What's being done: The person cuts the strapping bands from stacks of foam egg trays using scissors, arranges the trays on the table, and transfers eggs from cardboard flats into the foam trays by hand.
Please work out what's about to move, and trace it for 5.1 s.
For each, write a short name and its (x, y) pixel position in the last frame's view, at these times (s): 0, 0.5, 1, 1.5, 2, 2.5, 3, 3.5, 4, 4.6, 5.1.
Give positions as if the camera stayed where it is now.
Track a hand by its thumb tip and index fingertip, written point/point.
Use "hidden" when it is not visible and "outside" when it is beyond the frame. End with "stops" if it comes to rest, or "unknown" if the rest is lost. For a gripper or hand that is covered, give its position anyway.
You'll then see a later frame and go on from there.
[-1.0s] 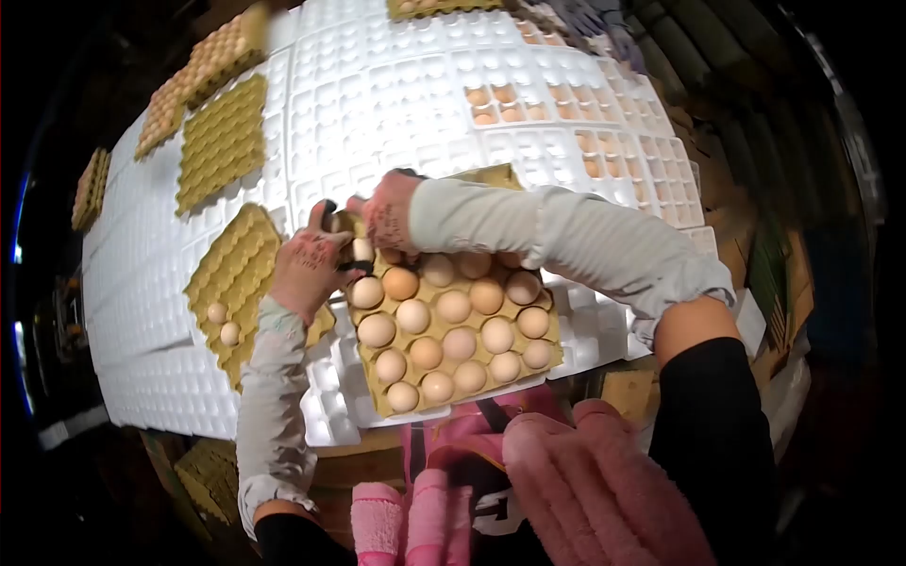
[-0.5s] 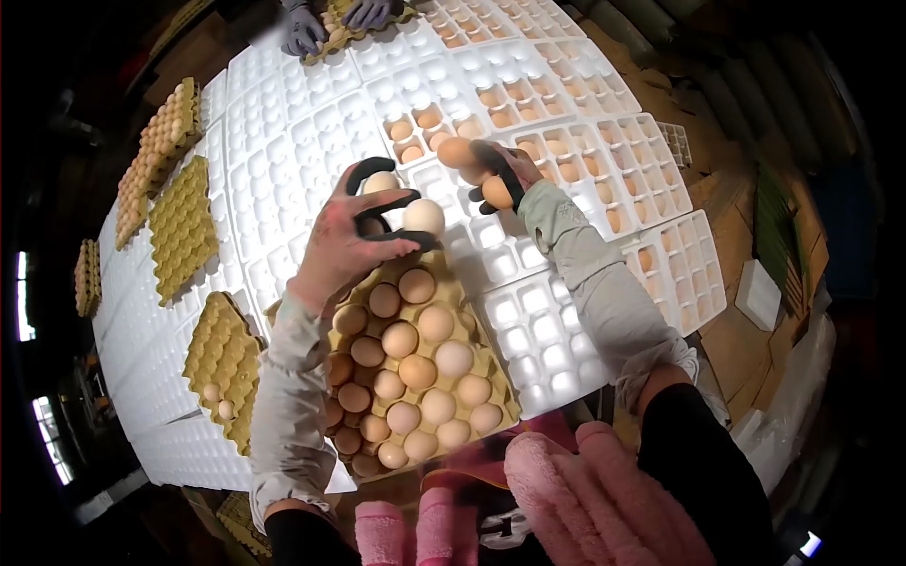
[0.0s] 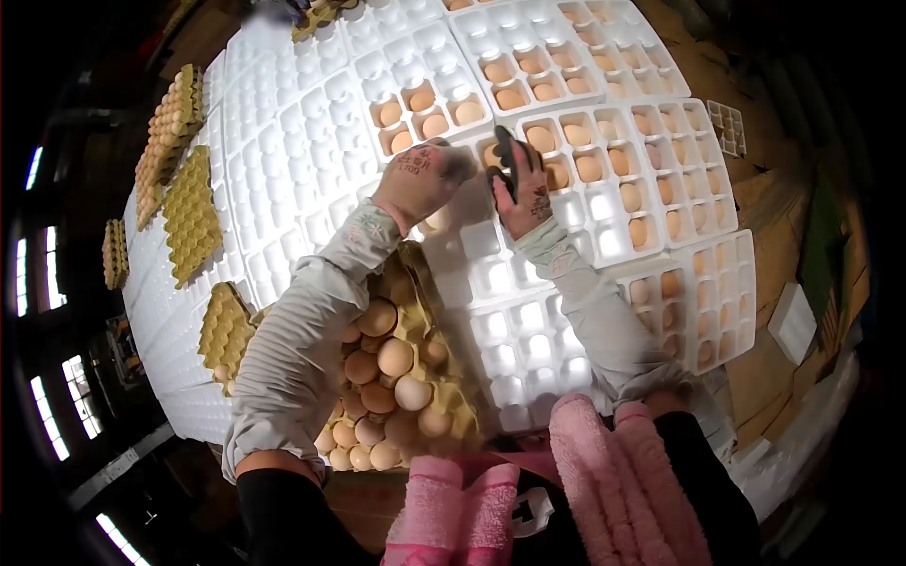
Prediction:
cream egg: (436, 219) (423, 183) (423, 183) (423, 183) (423, 183) (423, 183) hidden hidden hidden hidden hidden
brown egg: (494, 154) (456, 171) (456, 171) (456, 171) (456, 171) (456, 171) hidden hidden hidden hidden hidden
brown egg: (488, 179) (493, 161) (493, 161) (493, 161) (493, 161) (493, 161) hidden hidden hidden hidden hidden
light brown egg: hidden (364, 322) (375, 379) (412, 404) (448, 427) hidden hidden hidden hidden hidden hidden
light brown egg: (398, 354) (398, 354) (419, 377) (453, 421) (482, 457) hidden hidden hidden hidden hidden hidden
tan egg: (431, 419) (431, 419) (431, 419) (431, 419) (480, 424) hidden hidden hidden hidden hidden hidden
pale egg: hidden hidden (240, 343) (250, 337) (261, 332) (272, 325) (248, 399) (254, 411) (259, 422) hidden hidden
dark brown egg: (310, 377) (310, 377) (310, 377) (310, 377) (310, 377) (310, 377) (310, 377) (310, 378) (221, 386) (582, 282) hidden
pale egg: (325, 405) (325, 405) (325, 405) (325, 405) (325, 405) (325, 405) (325, 405) (325, 405) (256, 397) hidden hidden
left hand: (459, 187)/(462, 169) (286, 310)/(279, 272) (231, 357)/(229, 314) (350, 380)/(341, 352) (343, 388)/(325, 351) (255, 365)/(274, 323) (246, 423)/(245, 394) (304, 392)/(292, 369) (216, 391)/(236, 389) (567, 308)/(578, 263) (581, 315)/(595, 284)
right hand: (508, 171)/(520, 132) (390, 336)/(352, 299) (390, 397)/(374, 344) (438, 443)/(456, 413) (511, 414)/(451, 412) (450, 106)/(470, 71) (326, 155)/(318, 147) (319, 390)/(301, 354) (313, 359)/(309, 331) (597, 246)/(607, 206) (681, 240)/(700, 206)

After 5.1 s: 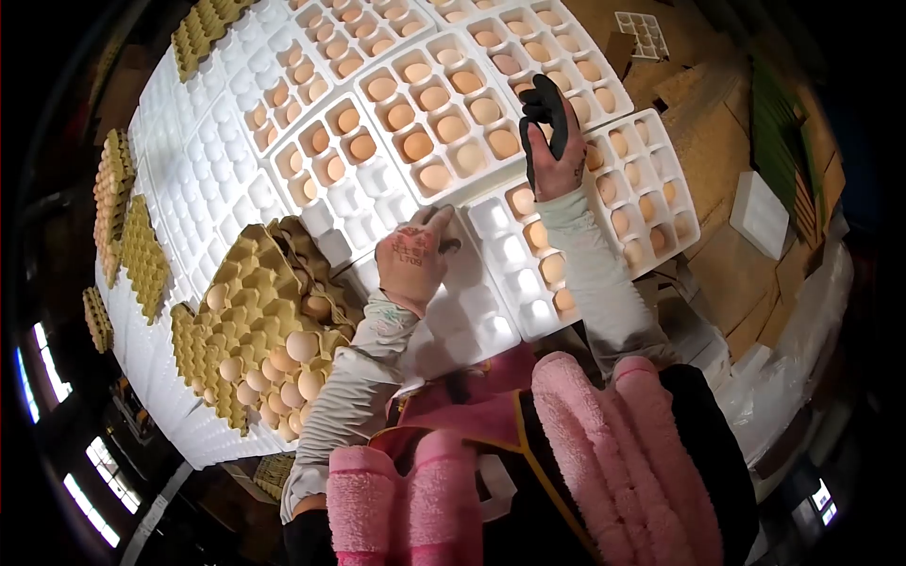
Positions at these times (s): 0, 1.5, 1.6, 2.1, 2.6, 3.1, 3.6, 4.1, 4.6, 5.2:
pale egg: hidden (210, 427) (216, 436) (226, 438) (258, 477) (453, 252) (460, 251) hidden hidden hidden
tan egg: (281, 400) (281, 400) (281, 400) (338, 394) (428, 379) hidden hidden hidden hidden hidden
pale egg: (298, 419) (298, 419) (298, 419) (298, 419) (298, 419) (298, 419) (298, 419) (298, 419) (255, 371) hidden
light brown egg: (352, 393) (352, 393) (352, 393) (352, 393) (352, 393) (352, 393) (352, 393) (352, 393) (339, 416) (323, 427)
left hand: (447, 237)/(450, 202) (217, 433)/(207, 414) (207, 434)/(210, 418) (235, 447)/(232, 424) (265, 479)/(276, 444) (471, 305)/(458, 272) (516, 267)/(518, 235) (337, 412)/(320, 400) (238, 435)/(217, 404) (265, 399)/(242, 375)
right hand: (528, 127)/(538, 85) (218, 412)/(202, 384) (223, 396)/(207, 370) (280, 416)/(268, 392) (433, 407)/(424, 385) (516, 340)/(505, 317) (560, 298)/(581, 262) (392, 392)/(369, 373) (310, 422)/(301, 402) (282, 428)/(271, 380)

